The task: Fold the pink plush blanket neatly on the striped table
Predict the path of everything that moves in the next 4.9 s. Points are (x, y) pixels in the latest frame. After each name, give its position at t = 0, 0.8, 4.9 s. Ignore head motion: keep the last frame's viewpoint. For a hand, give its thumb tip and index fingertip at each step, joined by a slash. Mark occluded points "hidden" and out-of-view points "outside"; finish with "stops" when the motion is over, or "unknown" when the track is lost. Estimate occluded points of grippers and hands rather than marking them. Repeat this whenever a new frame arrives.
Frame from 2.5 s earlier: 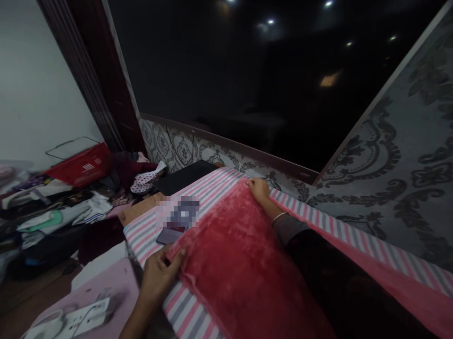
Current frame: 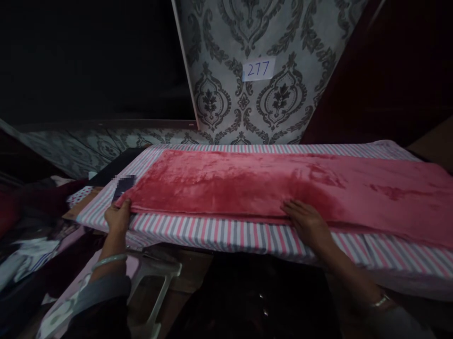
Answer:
right hand: (294, 213)/(282, 206) (288, 220)/(283, 217) (409, 148)/(412, 150)

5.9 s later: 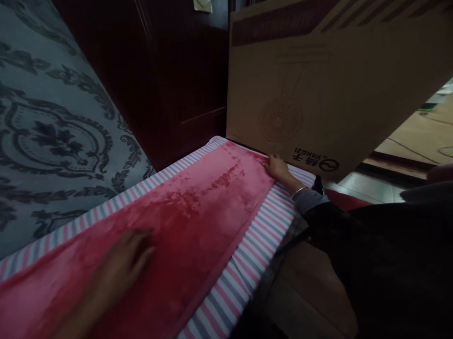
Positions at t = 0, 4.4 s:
pink plush blanket: (159, 245) (159, 303)
left hand: (148, 245)/(148, 239) outside
right hand: (264, 163)/(267, 156) (216, 197)/(212, 195)

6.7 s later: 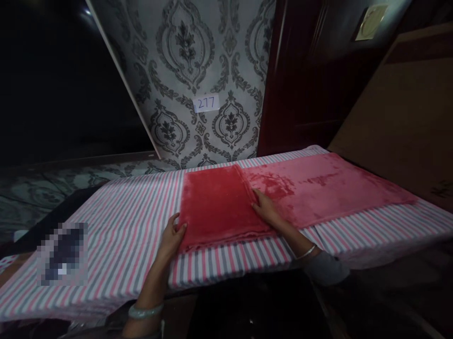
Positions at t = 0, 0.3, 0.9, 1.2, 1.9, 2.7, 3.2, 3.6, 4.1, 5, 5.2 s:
pink plush blanket: (276, 195) (276, 194) (276, 196) (271, 200) (269, 202) (270, 192) (255, 191) (249, 191) (250, 192) (268, 196) (268, 197)
left hand: (190, 222)/(179, 213) (194, 227)/(180, 212) (188, 211)/(184, 204) (188, 213)/(186, 206) (198, 245)/(192, 223) (183, 257)/(190, 232) (188, 262)/(192, 233) (183, 256)/(185, 233) (179, 262)/(186, 241) (208, 213)/(204, 196) (208, 214)/(205, 198)
right hand: (252, 204)/(250, 190) (253, 209)/(250, 195) (204, 252)/(193, 237) (208, 245)/(197, 232) (206, 236)/(197, 232) (203, 183)/(199, 178) (189, 178)/(192, 181) (183, 178)/(187, 179) (186, 179)/(187, 181) (223, 204)/(224, 190) (227, 205)/(226, 192)

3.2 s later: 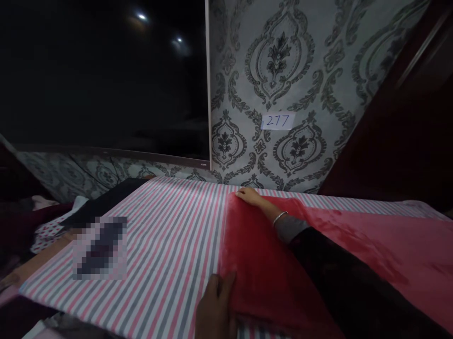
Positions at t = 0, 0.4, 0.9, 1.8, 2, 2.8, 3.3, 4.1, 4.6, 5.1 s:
pink plush blanket: (340, 250) (331, 246) (331, 247) (366, 267) (362, 267) (403, 286) (410, 291) (415, 299) (437, 311) (413, 294)
left hand: (223, 314)/(234, 272) (219, 304)/(227, 270) (215, 312)/(228, 283) (258, 252)/(255, 226) (257, 252)/(254, 228) (234, 305)/(231, 275) (236, 304)/(240, 280) (255, 311)/(245, 269) (234, 298)/(238, 265) (213, 300)/(225, 267)
right hand: (235, 195)/(237, 199) (229, 192)/(233, 195) (230, 194)/(231, 197) (280, 247)/(281, 227) (286, 252)/(285, 230) (340, 291)/(336, 292) (354, 302)/(353, 307) unknown

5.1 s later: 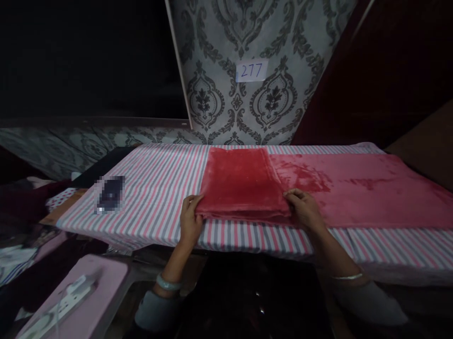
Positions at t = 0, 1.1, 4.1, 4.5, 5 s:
pink plush blanket: (311, 186) (307, 184) (260, 176) (268, 176) (268, 173)
left hand: (197, 215)/(203, 196) (226, 191)/(227, 177) (247, 166)/(245, 160) (249, 175)/(250, 168) (249, 176)/(250, 169)
right hand: (284, 194)/(287, 198) (282, 197)/(279, 188) (370, 196)/(360, 184) (428, 197)/(419, 194) (431, 199)/(421, 197)

